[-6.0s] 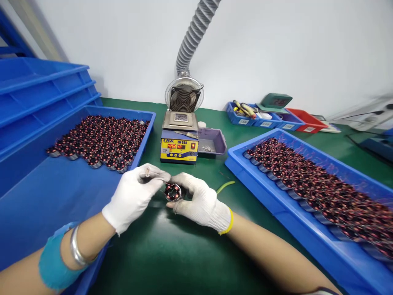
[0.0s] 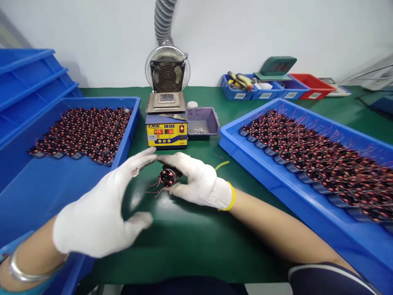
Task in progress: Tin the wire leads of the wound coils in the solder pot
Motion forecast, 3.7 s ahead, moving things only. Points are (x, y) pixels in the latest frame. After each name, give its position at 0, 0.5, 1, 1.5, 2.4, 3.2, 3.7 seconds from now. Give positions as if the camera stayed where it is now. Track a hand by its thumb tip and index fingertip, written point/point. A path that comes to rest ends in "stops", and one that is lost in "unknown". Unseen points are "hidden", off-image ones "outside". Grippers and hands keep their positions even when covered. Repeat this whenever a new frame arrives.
copper-wound coil: (168, 177) (173, 170) (182, 151) (174, 66) (171, 80) (187, 59) (186, 80)
left hand: (149, 203)/(157, 155) (141, 174)/(142, 183) (147, 158)/(156, 172) (163, 186)/(158, 192) stops
right hand: (169, 186)/(158, 158) (175, 177)/(167, 156) (175, 156)/(179, 138) (164, 69)/(174, 68) (162, 83)/(171, 73) (173, 64)/(186, 71) (177, 81)/(186, 85)

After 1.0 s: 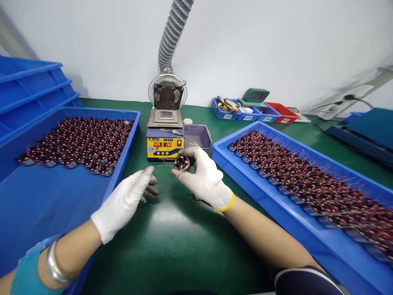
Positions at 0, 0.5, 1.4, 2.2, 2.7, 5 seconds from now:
copper-wound coil: (182, 163) (175, 91) (171, 100) (188, 88) (185, 102) hidden
left hand: (151, 169)/(157, 182) (162, 196)/(156, 203) (163, 195)/(155, 203) (164, 195)/(156, 204) (165, 196)/(157, 204) (79, 180)/(72, 169)
right hand: (175, 168)/(179, 151) (167, 93)/(175, 91) (163, 102)/(171, 95) (176, 91)/(186, 97) (177, 103)/(185, 106) unknown

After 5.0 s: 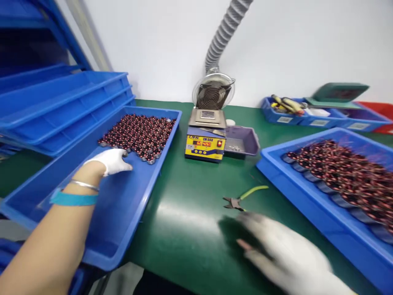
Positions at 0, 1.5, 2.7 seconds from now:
left hand: (133, 163)/(128, 154) (198, 170)/(188, 170) (187, 162)/(180, 169)

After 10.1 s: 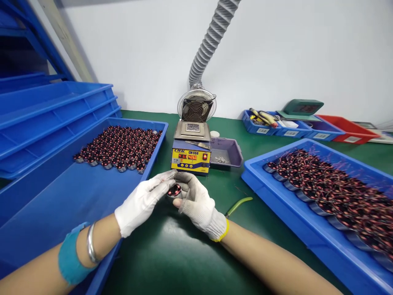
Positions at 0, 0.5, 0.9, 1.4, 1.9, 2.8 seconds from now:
copper-wound coil: (174, 191) (172, 194) (168, 198) (169, 202) (170, 206) (206, 106)
left hand: (171, 180)/(178, 174) (134, 150)/(151, 153) (164, 170)/(156, 179) (147, 185)/(135, 191) (155, 184)/(155, 189) (177, 214)/(176, 207)
right hand: (173, 202)/(177, 177) (169, 206)/(176, 183) (167, 215)/(169, 191) (170, 214)/(171, 191) (172, 217)/(171, 195) (198, 100)/(202, 110)

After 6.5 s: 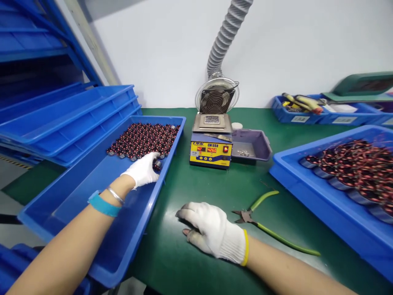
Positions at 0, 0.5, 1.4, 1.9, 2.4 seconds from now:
copper-wound coil: (157, 165) (176, 172) (202, 200) (205, 197) (206, 194)
left hand: (163, 174)/(161, 161) (179, 163)/(176, 154) (196, 205)/(204, 177) (200, 193)/(193, 187) (192, 178)/(181, 188)
right hand: (188, 232)/(179, 216) (189, 206)/(193, 178) (195, 214)/(189, 191) (198, 205)/(193, 184) (196, 204)/(195, 183)

